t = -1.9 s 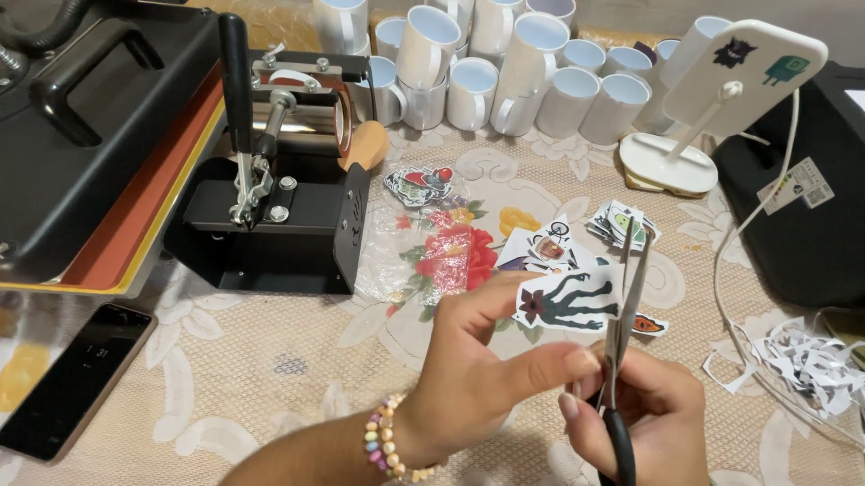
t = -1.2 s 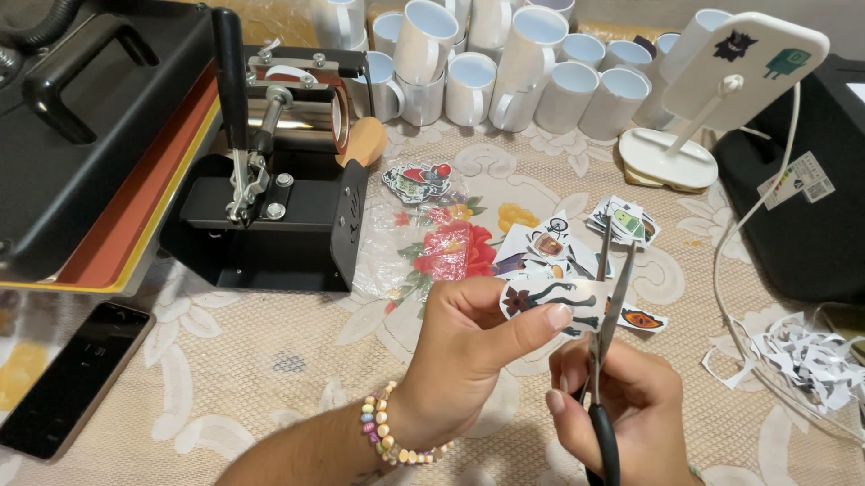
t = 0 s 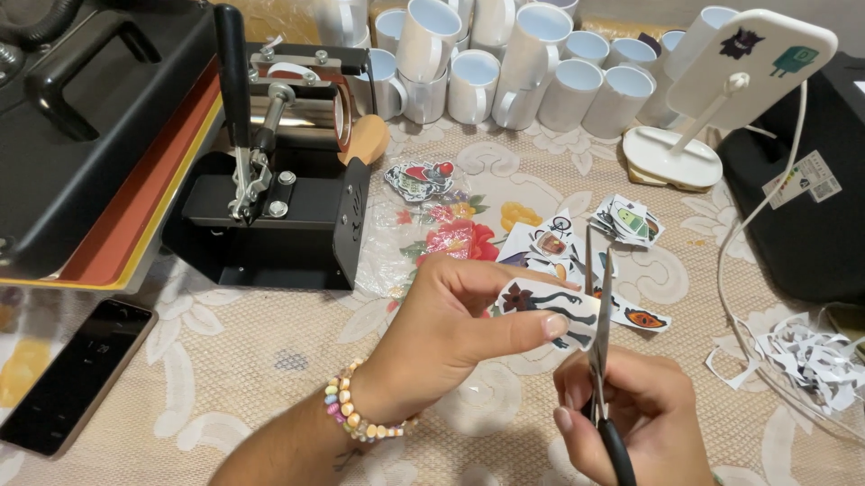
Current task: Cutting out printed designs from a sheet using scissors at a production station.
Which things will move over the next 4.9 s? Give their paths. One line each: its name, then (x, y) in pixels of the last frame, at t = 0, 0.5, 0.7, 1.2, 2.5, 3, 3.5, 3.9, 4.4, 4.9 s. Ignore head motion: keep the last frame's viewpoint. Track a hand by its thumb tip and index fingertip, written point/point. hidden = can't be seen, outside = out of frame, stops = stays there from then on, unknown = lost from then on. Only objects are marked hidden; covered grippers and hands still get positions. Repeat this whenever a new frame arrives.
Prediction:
flower-headed monster paper cutout: (551, 312) (552, 317) (557, 319) (569, 320) (569, 291) (578, 298) (581, 303) (574, 308) (564, 321) (567, 333)
left hand: (565, 329)/(575, 293) (563, 336)/(567, 309) (566, 339)/(484, 341) (580, 340)/(585, 315) (564, 306)/(557, 312) (584, 328)/(574, 359) (584, 330)/(567, 351) (567, 341)/(564, 333) (549, 358)/(536, 344) (552, 360)/(534, 352)
right hand: (554, 406)/(583, 413) (556, 410)/(585, 414) (559, 409)/(588, 412) (565, 396)/(589, 405) (560, 397)/(584, 406) (563, 393)/(584, 394) (564, 391)/(581, 393) (561, 399)/(582, 403) (564, 421)/(597, 427) (558, 429)/(600, 432)

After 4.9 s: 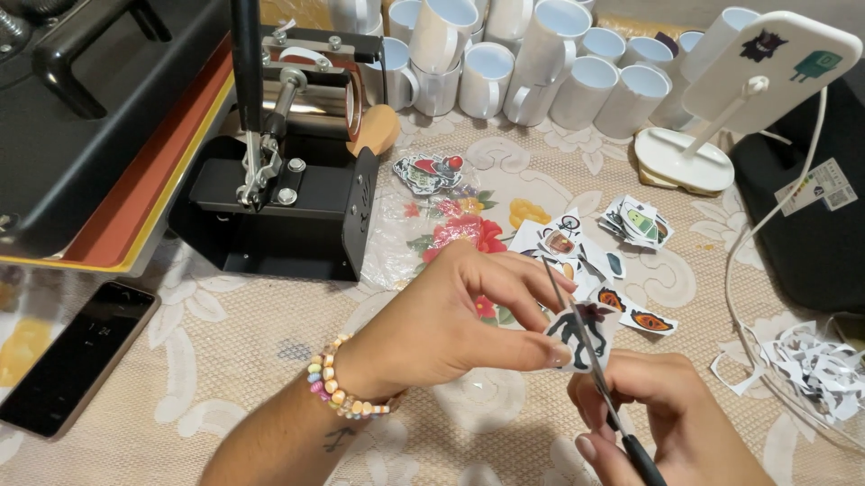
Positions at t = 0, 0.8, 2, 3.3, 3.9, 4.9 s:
black-handled scissors: (603, 383) (611, 377) (633, 374) (627, 377) (620, 374) (611, 382)
flower-headed monster paper cutout: (584, 333) (575, 327) (595, 340) (584, 319) (579, 310) (573, 341)
left hand: (568, 361)/(550, 352) (573, 328)/(558, 326) (592, 360)/(598, 335) (577, 331)/(573, 311) (573, 315)/(568, 301) (575, 341)/(559, 338)
right hand: (568, 431)/(611, 436) (576, 425)/(621, 429) (590, 410)/(580, 359) (580, 410)/(612, 417) (575, 408)/(604, 420) (568, 416)/(580, 412)

